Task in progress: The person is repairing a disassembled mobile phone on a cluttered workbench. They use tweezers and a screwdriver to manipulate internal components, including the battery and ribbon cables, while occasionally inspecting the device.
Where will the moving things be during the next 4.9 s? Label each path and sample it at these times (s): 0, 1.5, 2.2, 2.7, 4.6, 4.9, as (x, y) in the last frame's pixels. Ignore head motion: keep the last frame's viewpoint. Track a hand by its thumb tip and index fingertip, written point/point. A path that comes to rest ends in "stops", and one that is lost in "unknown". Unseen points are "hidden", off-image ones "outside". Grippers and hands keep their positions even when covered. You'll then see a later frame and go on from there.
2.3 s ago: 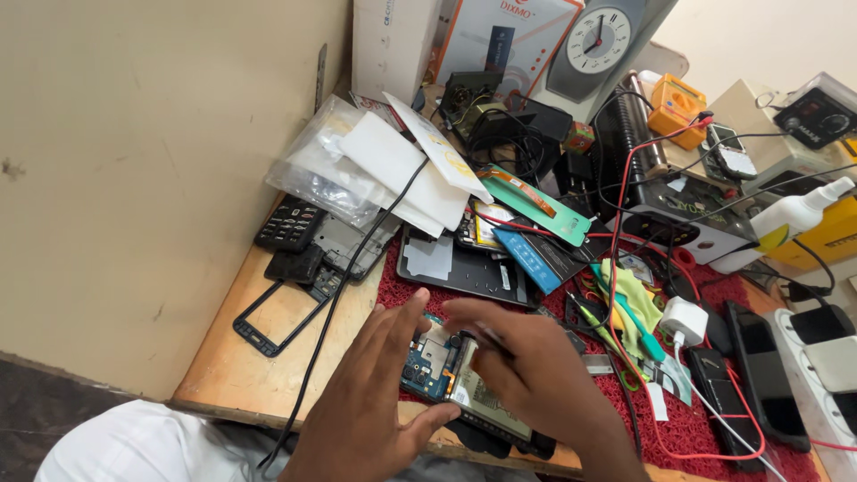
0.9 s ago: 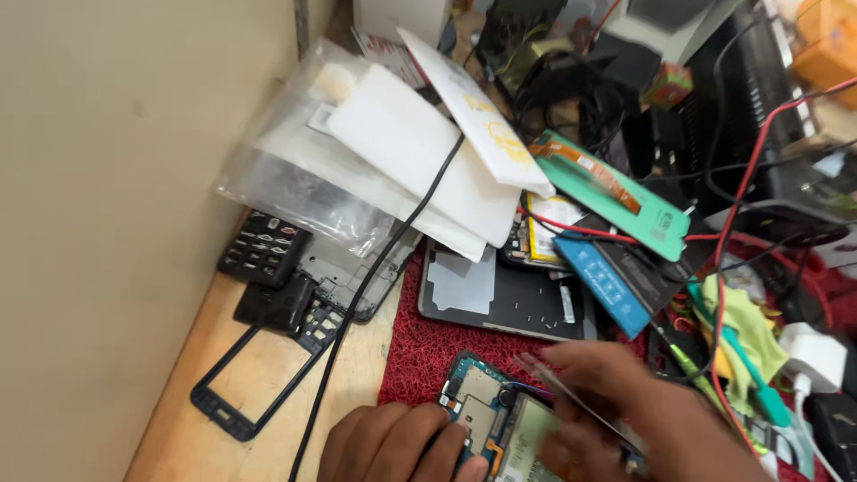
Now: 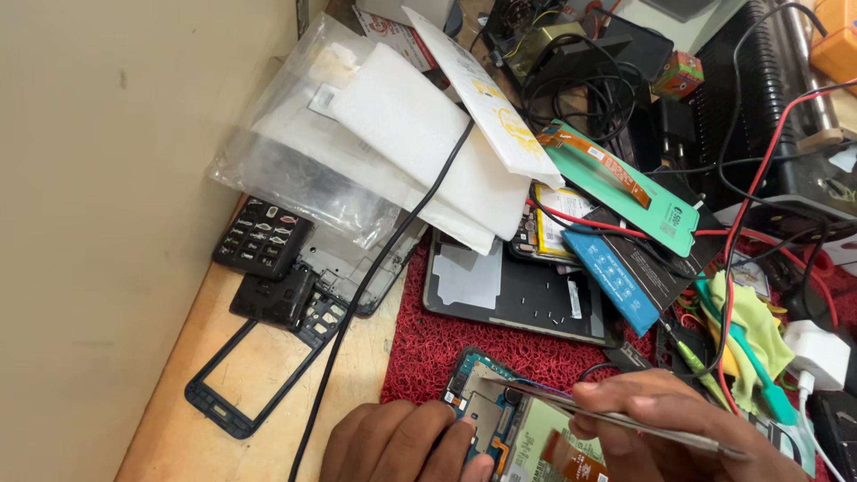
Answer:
opened smartphone with orange ribbon cable: (529, 435) (530, 442) (542, 462) stops
metal tweezers: (616, 418) (607, 449) (678, 380) hidden (658, 417) (667, 405)
left hand: (486, 454)/(460, 427) (477, 449)/(457, 422) (452, 477)/(437, 399) (511, 447)/(507, 364) (500, 435)/(504, 420) (474, 420)/(472, 409)
right hand: (618, 426)/(635, 379) (593, 454)/(613, 430) (610, 344)/(557, 342) (653, 357)/(615, 341) (640, 415)/(643, 394) (660, 419)/(663, 387)

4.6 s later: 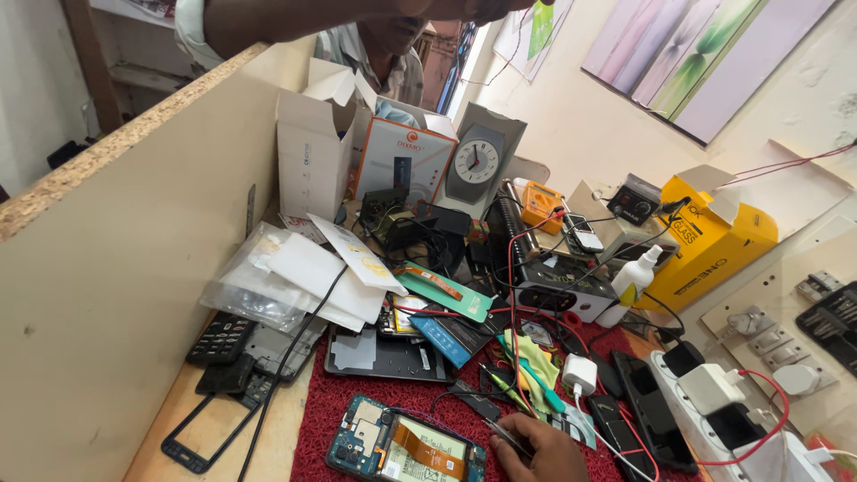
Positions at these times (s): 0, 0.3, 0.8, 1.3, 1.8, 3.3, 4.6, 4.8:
metal tweezers: (510, 440) (506, 423) (472, 416) (451, 410) (440, 408) (427, 408) (430, 404) (450, 407)
left hand: outside (380, 476)/(378, 467) (365, 460)/(359, 439) (365, 453)/(356, 434) (367, 459)/(359, 436) (362, 459)/(357, 443) (375, 469)/(363, 415) outside/(358, 416)
right hand: (497, 441)/(500, 428) (503, 434)/(501, 412) (466, 425)/(456, 403) (442, 415)/(436, 391) (429, 410)/(425, 390) (447, 402)/(439, 382) (443, 403)/(432, 382) (538, 390)/(527, 375)

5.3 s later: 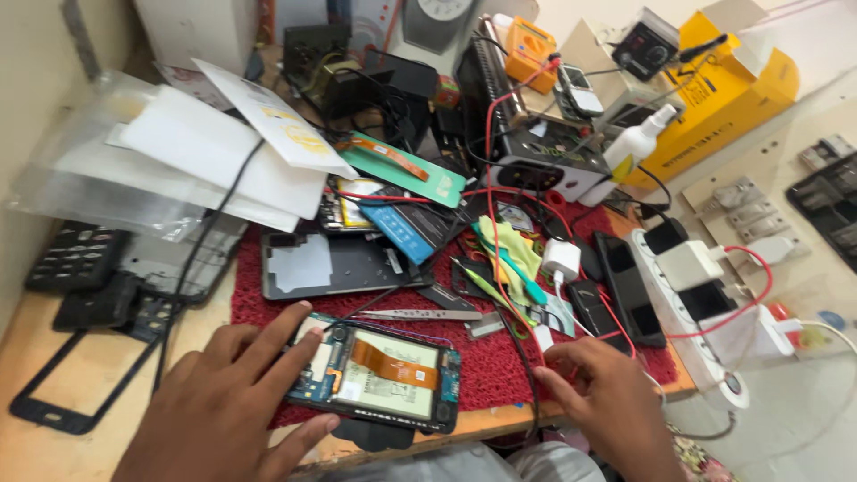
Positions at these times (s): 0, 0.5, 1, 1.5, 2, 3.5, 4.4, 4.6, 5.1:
opened smartphone with orange ribbon cable: (375, 372) (356, 374) (375, 371) (376, 353) (388, 360) (375, 361) (365, 368) stops
red test lead: (499, 274) (492, 281) (499, 297) (448, 266) (462, 260) (472, 256) (459, 268) (459, 268) (508, 259)
left hand: (325, 427)/(301, 333) (304, 426)/(287, 339) (326, 431)/(308, 332) (323, 422)/(315, 331) (327, 424)/(317, 331) (338, 406)/(318, 306) (324, 423)/(295, 285) stops
right hand: (538, 374)/(551, 356) (649, 362)/(659, 356) (586, 320)/(586, 309) (353, 385)/(339, 354) (347, 401)/(341, 356) (439, 384)/(434, 358) (440, 366)/(436, 345) (386, 453)/(399, 414) (527, 425)/(529, 405)

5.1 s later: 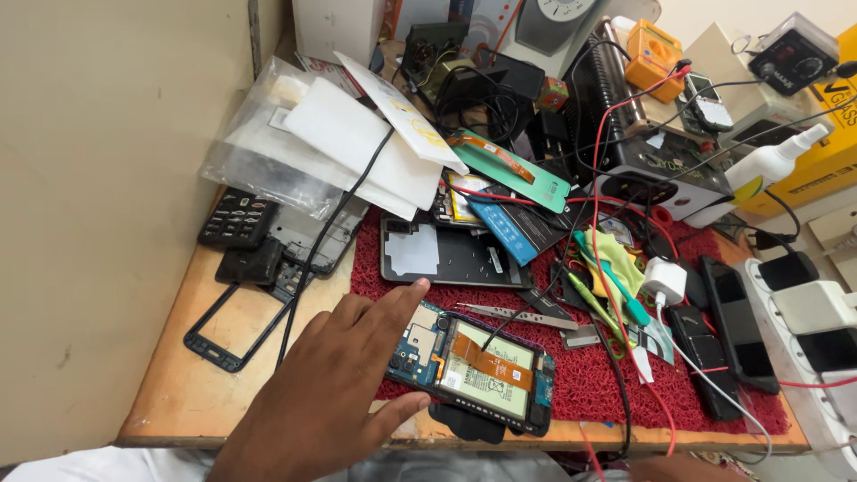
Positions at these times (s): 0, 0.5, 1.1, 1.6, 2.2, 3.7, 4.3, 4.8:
opened smartphone with orange ribbon cable: (471, 364) (471, 362) (465, 365) (456, 363) (455, 357) (456, 364) (465, 431) outside
metal tweezers: (520, 316) (520, 316) (476, 302) (465, 312) (487, 298) (482, 457) outside outside
left hand: (420, 406)/(416, 278) (423, 407)/(414, 283) (427, 416)/(413, 283) (424, 417)/(406, 278) (415, 419)/(401, 275) (412, 432)/(407, 280) outside/(375, 392) outside/(447, 462)
right hand: (605, 448)/(609, 429) (550, 357)/(538, 332) (492, 315)/(486, 299) (457, 339)/(454, 321) (489, 320)/(486, 302) (474, 465)/(474, 439) (514, 476)/(539, 406) outside/(550, 421)

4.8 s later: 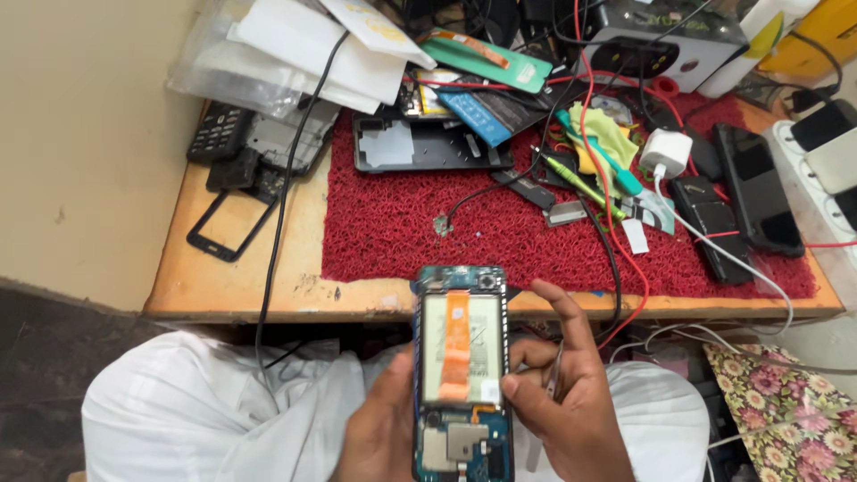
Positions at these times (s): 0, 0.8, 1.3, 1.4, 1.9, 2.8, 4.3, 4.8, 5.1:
opened smartphone with orange ribbon cable: (462, 375) (367, 381) (365, 384) (361, 380) (376, 366) (356, 365) (359, 365) (359, 358) (358, 357)
metal tweezers: (552, 382) hidden hidden hidden (572, 480) (510, 467) hidden (528, 480) outside
left hand: (401, 362)/(443, 337) (321, 421)/(429, 340) (340, 422)/(431, 347) (341, 421)/(429, 345) (322, 372)/(380, 311) (292, 369)/(354, 299) (296, 371)/(357, 301) (281, 359)/(362, 292) (270, 361)/(358, 289)
right hand: (503, 381)/(533, 287) (445, 429)/(451, 412) (444, 440)/(449, 426) (441, 437)/(449, 426) (528, 454)/(540, 435) (483, 464)/(475, 444) (485, 459)/(500, 444) (497, 470)/(496, 434) outside/(470, 475)

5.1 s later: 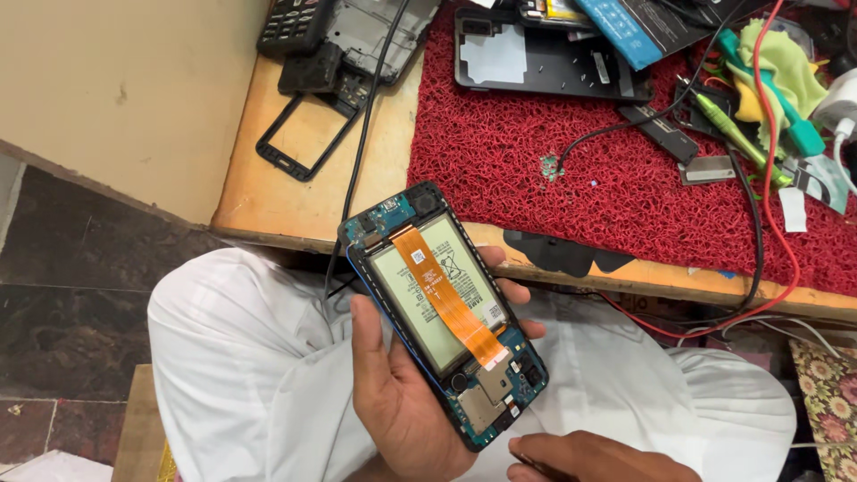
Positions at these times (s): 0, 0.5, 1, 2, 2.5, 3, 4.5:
opened smartphone with orange ribbon cable: (445, 313) (426, 300) (421, 305) (428, 295) (426, 286) (427, 280) (388, 258)
metal tweezers: (542, 467) (521, 439) (519, 440) (505, 430) (498, 420) (518, 453) (539, 431)
left hand: (347, 304)/(450, 235) (342, 341)/(432, 241) (331, 376)/(449, 252) (358, 374)/(469, 255) (357, 376)/(468, 251) (357, 374)/(473, 249) (297, 315)/(378, 187)
right hand: (522, 464)/(525, 439) (470, 434)/(479, 417) (471, 438)/(483, 420) (470, 428)/(482, 417) (471, 421)/(484, 413) (459, 410)/(496, 429) (516, 440)/(530, 387)

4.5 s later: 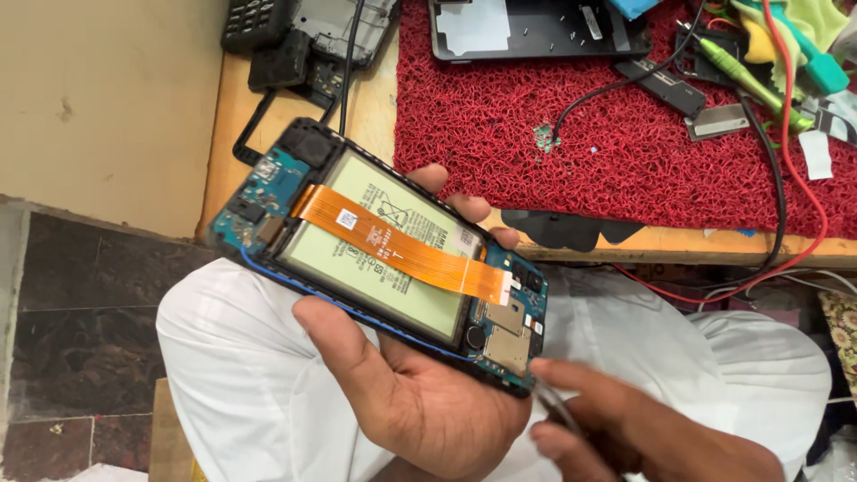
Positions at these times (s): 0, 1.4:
opened smartphone with orange ribbon cable: (382, 252) (323, 284)
metal tweezers: (562, 415) (528, 415)
left hand: (291, 323)/(363, 178) (222, 416)/(326, 200)
right hand: (538, 426)/(548, 371) (505, 434)/(523, 386)

